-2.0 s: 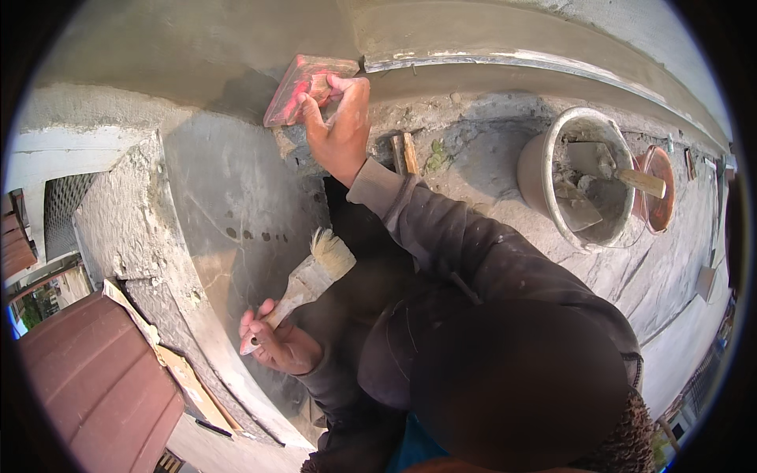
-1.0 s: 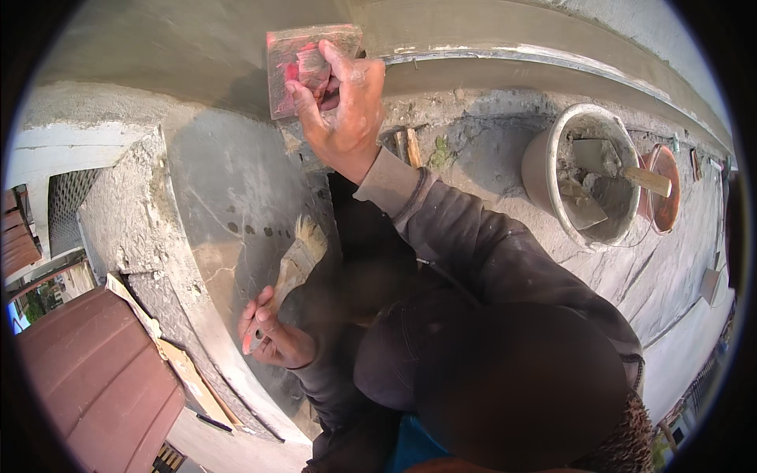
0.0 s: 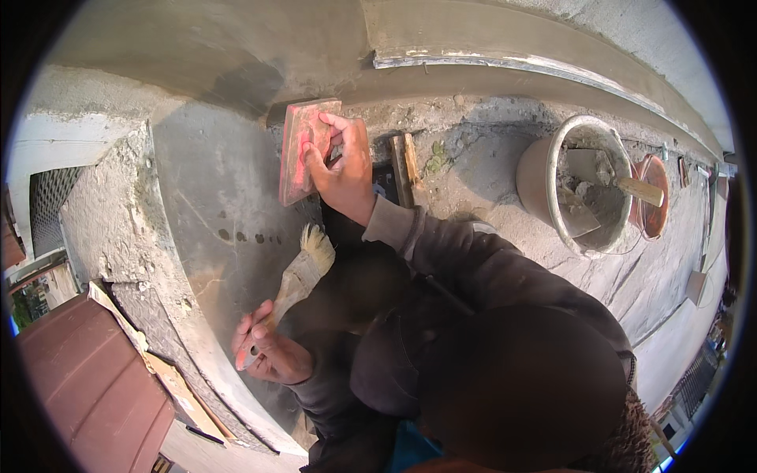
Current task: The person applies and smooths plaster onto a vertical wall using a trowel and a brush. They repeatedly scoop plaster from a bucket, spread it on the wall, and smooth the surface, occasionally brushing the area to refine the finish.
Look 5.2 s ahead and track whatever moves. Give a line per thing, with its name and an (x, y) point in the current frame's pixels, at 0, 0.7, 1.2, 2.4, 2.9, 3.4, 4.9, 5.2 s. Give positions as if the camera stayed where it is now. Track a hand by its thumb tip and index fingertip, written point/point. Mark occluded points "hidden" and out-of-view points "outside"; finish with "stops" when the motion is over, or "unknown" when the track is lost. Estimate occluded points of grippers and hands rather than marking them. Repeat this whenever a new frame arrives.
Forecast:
red rectangular plastering float: (306, 149) (401, 14) outside outside (330, 25) hidden hidden hidden
plaster-stained paintbrush: (291, 290) (292, 290) (293, 288) (300, 289) (308, 281) (320, 231) (315, 192) (91, 268)
left hand: (251, 330)/(240, 316) (262, 326)/(255, 327) (259, 324)/(257, 308) (275, 307)/(269, 292) (275, 299)/(272, 284) (286, 239)/(285, 228) (297, 191)/(294, 184) (135, 348)/(122, 321)
right hand: (309, 144)/(328, 107) outside unknown

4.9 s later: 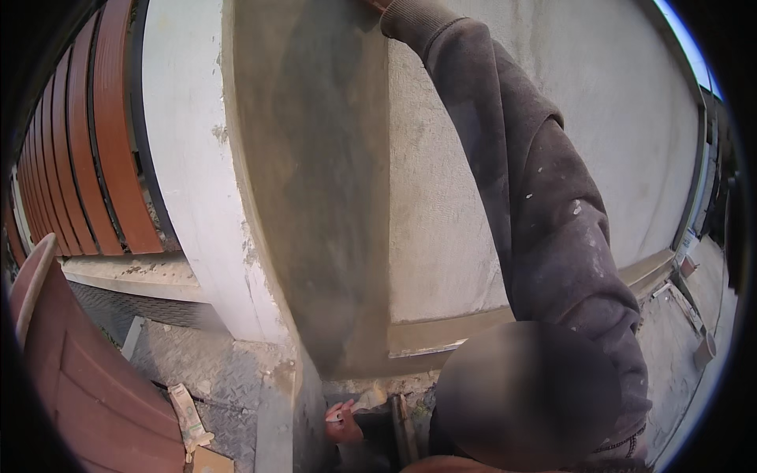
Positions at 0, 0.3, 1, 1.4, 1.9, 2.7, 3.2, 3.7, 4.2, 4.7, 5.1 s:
red rectangular plastering float: hidden (336, 238) (361, 15) (371, 137) (358, 77) (363, 254) (378, 327) (496, 341) (561, 415) (502, 402) (503, 417)
plaster-stained paintbrush: (344, 413) (296, 370) (278, 323) (226, 414) (131, 349) (56, 233) (74, 124) (141, 73) outside outside outside
left hand: (336, 409)/(332, 408) (290, 403)/(279, 396) (231, 370)/(215, 362) (141, 447)/(128, 420) (52, 362)/(52, 343) unknown
right hand: outside (354, 245)/(343, 222) (356, 15)/(370, 0) (369, 147)/(374, 114) (348, 88)/(356, 56) (362, 271)/(374, 247) (403, 292)/(377, 286) (511, 294)/(467, 288) (565, 403)/(559, 405) (506, 399)/(498, 400) (505, 414)/(496, 416)

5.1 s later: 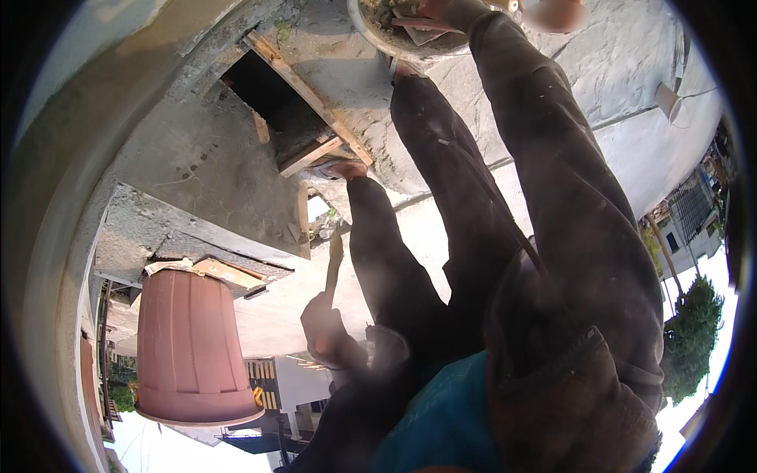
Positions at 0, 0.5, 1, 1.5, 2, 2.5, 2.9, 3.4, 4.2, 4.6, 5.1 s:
red rectangular plastering float: (423, 24) hidden hidden hidden hidden hidden hidden hidden hidden hidden (458, 128)
plaster-stained paintbrush: (330, 284) (258, 427) (230, 427) (199, 380) (174, 297) (173, 269) (171, 265) (168, 268) (188, 392) (239, 470) (311, 357)
left hand: (337, 316)/(326, 303) (266, 426)/(259, 427) (234, 425)/(227, 428) (206, 379)/(198, 379) (186, 298)/(179, 296) (181, 270)/(174, 266) (179, 265)/(172, 262) (177, 268)/(169, 265) (204, 392)/(197, 392) (250, 464)/(246, 471) (313, 372)/(307, 364)

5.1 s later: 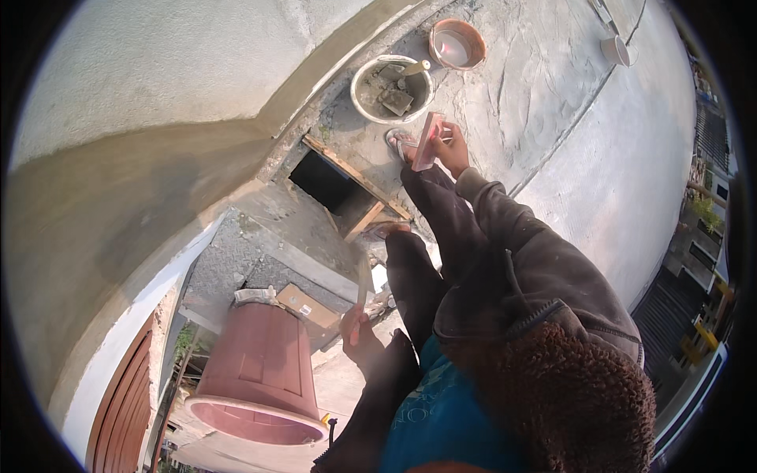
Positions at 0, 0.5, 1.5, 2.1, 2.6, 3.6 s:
red rectangular plastering float: (428, 141) (386, 130) (203, 408) hidden hidden hidden
plaster-stained paintbrush: (361, 302) (367, 262) (230, 460) (223, 442) (227, 442) (232, 432)
left hand: (364, 317)/(358, 310) (367, 275)/(363, 270) (286, 454)/outside (246, 444)/(240, 446) (244, 443)/(237, 446) (249, 434)/(242, 437)
right hand: (429, 136)/(437, 124) (382, 130)/(389, 120) (154, 433)/(87, 351) unknown

